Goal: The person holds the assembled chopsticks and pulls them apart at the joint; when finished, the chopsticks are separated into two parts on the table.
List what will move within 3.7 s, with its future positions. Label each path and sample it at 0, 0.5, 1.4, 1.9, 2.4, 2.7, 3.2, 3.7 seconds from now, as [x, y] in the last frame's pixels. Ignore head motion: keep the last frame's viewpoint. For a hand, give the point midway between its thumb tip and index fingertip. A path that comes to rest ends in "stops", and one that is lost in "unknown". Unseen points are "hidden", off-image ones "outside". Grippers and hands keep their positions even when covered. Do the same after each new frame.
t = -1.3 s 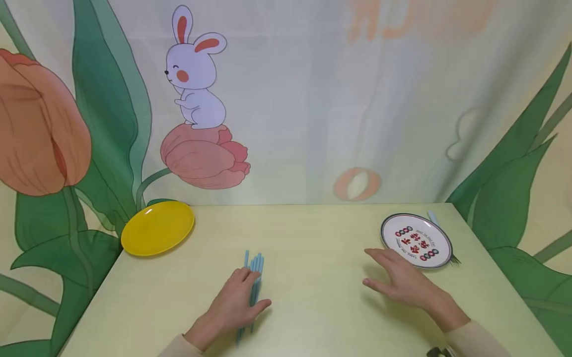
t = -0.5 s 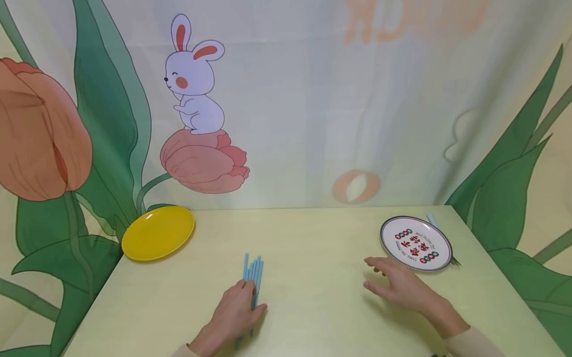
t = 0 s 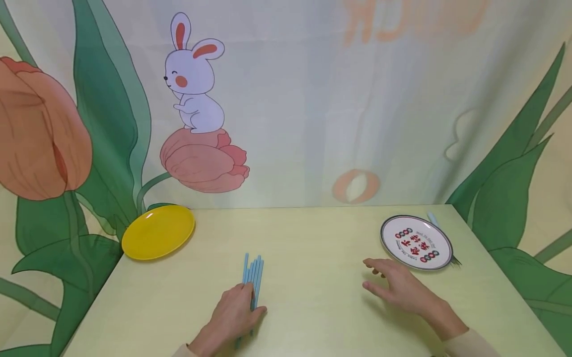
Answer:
light blue chopstick half: hidden hidden [262, 276] [266, 280] [269, 281] [271, 279] [283, 275] [292, 275]
left hand: [262, 296] [264, 297] [254, 295] [254, 297] [255, 296] [257, 293] [263, 285] [270, 279]
right hand: [357, 266] [360, 266] [358, 265] [357, 264] [355, 264] [352, 263] [341, 262] [327, 261]

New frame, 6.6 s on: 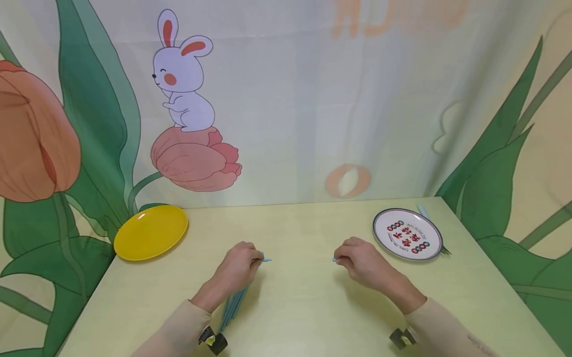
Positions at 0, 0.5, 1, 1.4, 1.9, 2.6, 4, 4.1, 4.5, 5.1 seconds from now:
light blue chopstick half: [337, 260] [336, 264] [339, 270] [339, 275] [338, 282] [334, 292] [330, 297] stops
light blue chopstick half: [264, 260] [271, 259] [280, 263] [284, 263] [291, 266] [290, 267] [288, 271] [289, 271] [286, 271] [282, 272]
left hand: [265, 254] [270, 253] [277, 256] [282, 256] [287, 259] [287, 259] [286, 263] [285, 263] [282, 261] [269, 265]
right hand: [332, 253] [331, 258] [333, 263] [333, 268] [332, 276] [328, 285] [323, 291] stops

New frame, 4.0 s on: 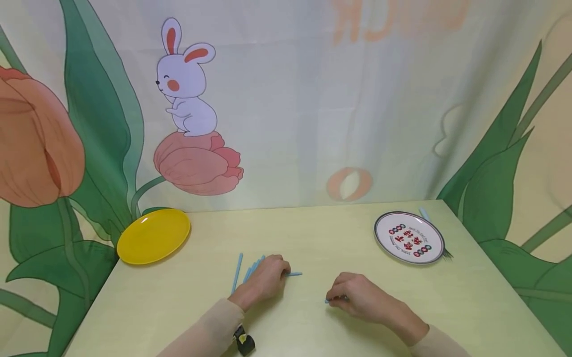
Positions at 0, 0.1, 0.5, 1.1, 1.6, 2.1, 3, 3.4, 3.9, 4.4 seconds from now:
light blue chopstick half: [333, 300] [332, 300] [332, 301] [334, 303] [333, 307] [333, 309] [335, 312] stops
left hand: [288, 266] [287, 266] [284, 264] [271, 268] [262, 276] [257, 283] [251, 290] [249, 291] [248, 290] [244, 290]
right hand: [325, 294] [325, 293] [325, 294] [328, 296] [329, 300] [329, 300] [331, 302] [333, 304] stops

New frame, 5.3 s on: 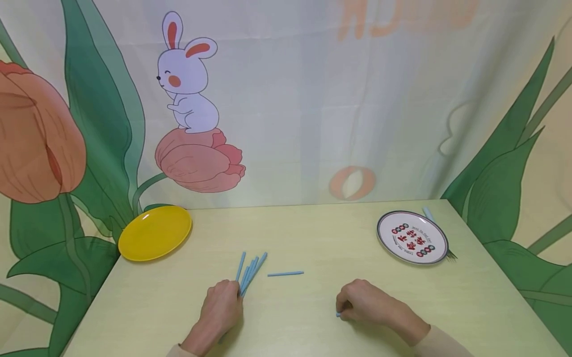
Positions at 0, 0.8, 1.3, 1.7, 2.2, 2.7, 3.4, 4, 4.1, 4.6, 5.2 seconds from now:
light blue chopstick half: [340, 314] [355, 313] stops
light blue chopstick half: [256, 272] [268, 264] [282, 265] [292, 267] [305, 266] [312, 267] [316, 268] [312, 270] [312, 268] [344, 253] [345, 260]
light blue chopstick half: [242, 294] [248, 283] [258, 278] [266, 276] [277, 271] [285, 270] [291, 270] [294, 270] [293, 269] [263, 259] [271, 263]
left hand: [243, 288] [248, 278] [256, 274] [262, 269] [270, 265] [278, 264] [284, 264] [285, 264] [286, 263] [257, 254] [265, 258]
right hand: [336, 305] [330, 285] [324, 272] [319, 266] [313, 263] [311, 264] [311, 264] [312, 261] [313, 260] [346, 246] [343, 254]

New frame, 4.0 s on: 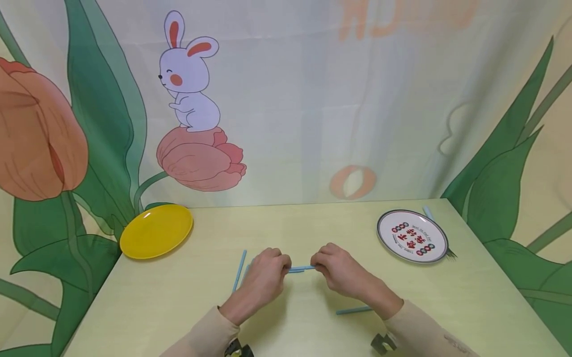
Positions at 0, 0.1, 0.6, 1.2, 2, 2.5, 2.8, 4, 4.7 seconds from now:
light blue chopstick half: [312, 268] [312, 266] [345, 252] [345, 259] [344, 267] [342, 273] [342, 276] [345, 286] [346, 288]
light blue chopstick half: [294, 268] [293, 267] [264, 258] [271, 261] [280, 262] [284, 262] [286, 263] [291, 265] [292, 266]
left hand: [286, 262] [287, 261] [257, 253] [265, 256] [272, 257] [276, 257] [279, 258] [285, 259] [285, 260]
right hand: [312, 260] [313, 258] [346, 244] [343, 252] [341, 260] [339, 266] [339, 268] [338, 278] [339, 280]

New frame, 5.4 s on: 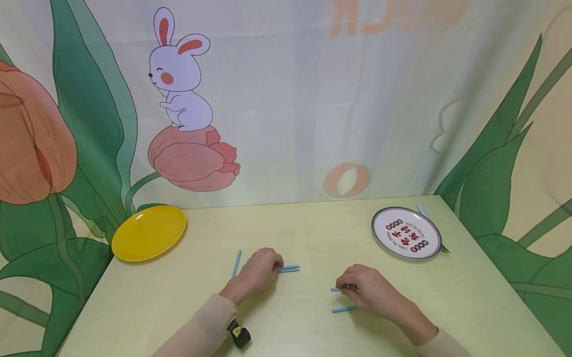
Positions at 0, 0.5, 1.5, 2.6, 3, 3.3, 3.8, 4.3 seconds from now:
light blue chopstick half: [342, 289] [342, 289] [341, 293] [345, 301] stops
left hand: [281, 261] [281, 261] [278, 260] [254, 272] [248, 280] [246, 285] [242, 290] [241, 294]
right hand: [335, 281] [335, 281] [336, 286] [340, 292] stops

